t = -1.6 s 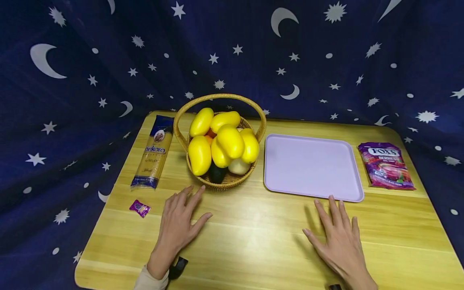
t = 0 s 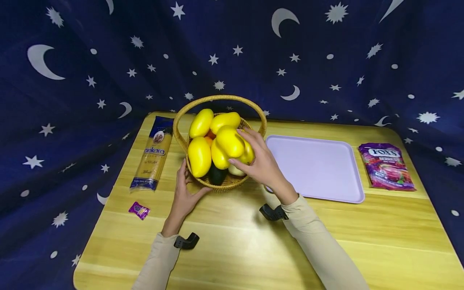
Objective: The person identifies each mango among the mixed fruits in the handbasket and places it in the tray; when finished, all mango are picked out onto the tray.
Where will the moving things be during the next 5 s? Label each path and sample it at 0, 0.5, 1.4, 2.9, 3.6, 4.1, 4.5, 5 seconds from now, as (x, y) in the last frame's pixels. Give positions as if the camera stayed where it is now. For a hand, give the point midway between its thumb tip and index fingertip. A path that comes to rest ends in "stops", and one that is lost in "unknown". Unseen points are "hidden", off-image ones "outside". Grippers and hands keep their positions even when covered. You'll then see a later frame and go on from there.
yellow mango: (230, 142) (229, 141) (227, 142) (224, 147) (274, 155) (284, 149) (280, 148) (278, 149)
right hand: (238, 146) (229, 143) (229, 148) (225, 154) (276, 165) (287, 155) (282, 153) (279, 153)

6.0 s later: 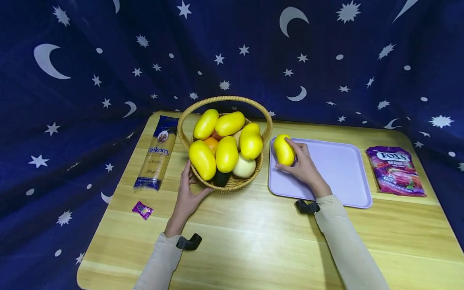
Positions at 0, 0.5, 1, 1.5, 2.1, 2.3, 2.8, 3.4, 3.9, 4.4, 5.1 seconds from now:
right hand: (287, 153) (286, 154) (289, 153) (274, 159) (228, 168) (226, 165) (224, 163) (223, 165) (225, 164) stops

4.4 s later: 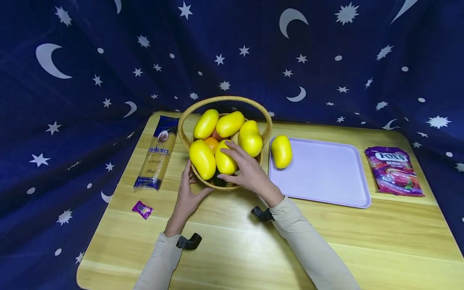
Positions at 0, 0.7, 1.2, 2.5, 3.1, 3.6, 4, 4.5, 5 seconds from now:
yellow mango: (225, 157) (227, 158) (231, 162) (307, 156) (304, 154) (303, 153) stops
right hand: (224, 164) (227, 165) (233, 170) (312, 160) (308, 158) stops

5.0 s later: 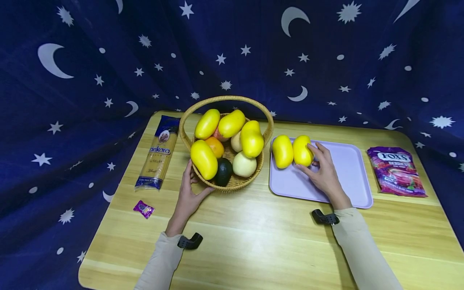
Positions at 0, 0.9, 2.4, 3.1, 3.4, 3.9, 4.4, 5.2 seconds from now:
yellow mango: (204, 160) (204, 160) (204, 159) (205, 159) (207, 158) (230, 153) (265, 156) (321, 149)
right hand: (311, 156) (254, 168) (204, 167) (204, 166) (207, 166) (231, 164) (268, 169) (324, 155)

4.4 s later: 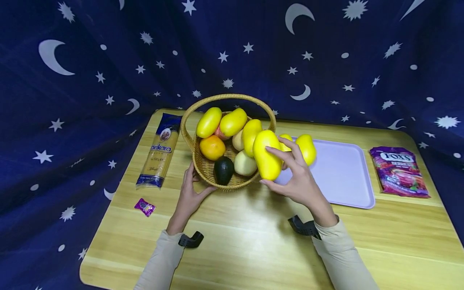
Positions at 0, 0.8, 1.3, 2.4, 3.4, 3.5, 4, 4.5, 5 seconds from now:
yellow mango: (268, 155) (323, 148) (330, 151) (327, 152) stops
right hand: (270, 168) (326, 155) (334, 154) (330, 155) (333, 153) (333, 153) (333, 154) (325, 151) (278, 160)

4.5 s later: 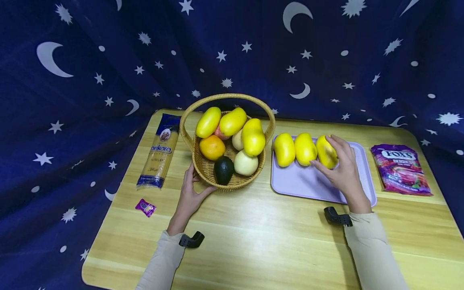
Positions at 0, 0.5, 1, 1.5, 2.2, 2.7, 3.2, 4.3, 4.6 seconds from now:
yellow mango: (253, 137) (253, 137) (253, 137) (251, 136) (250, 145) (247, 147) (248, 149) (281, 158) (305, 154)
right hand: (325, 150) (278, 159) (250, 151) (248, 145) (251, 150) (248, 155) (250, 159) (285, 170) (307, 167)

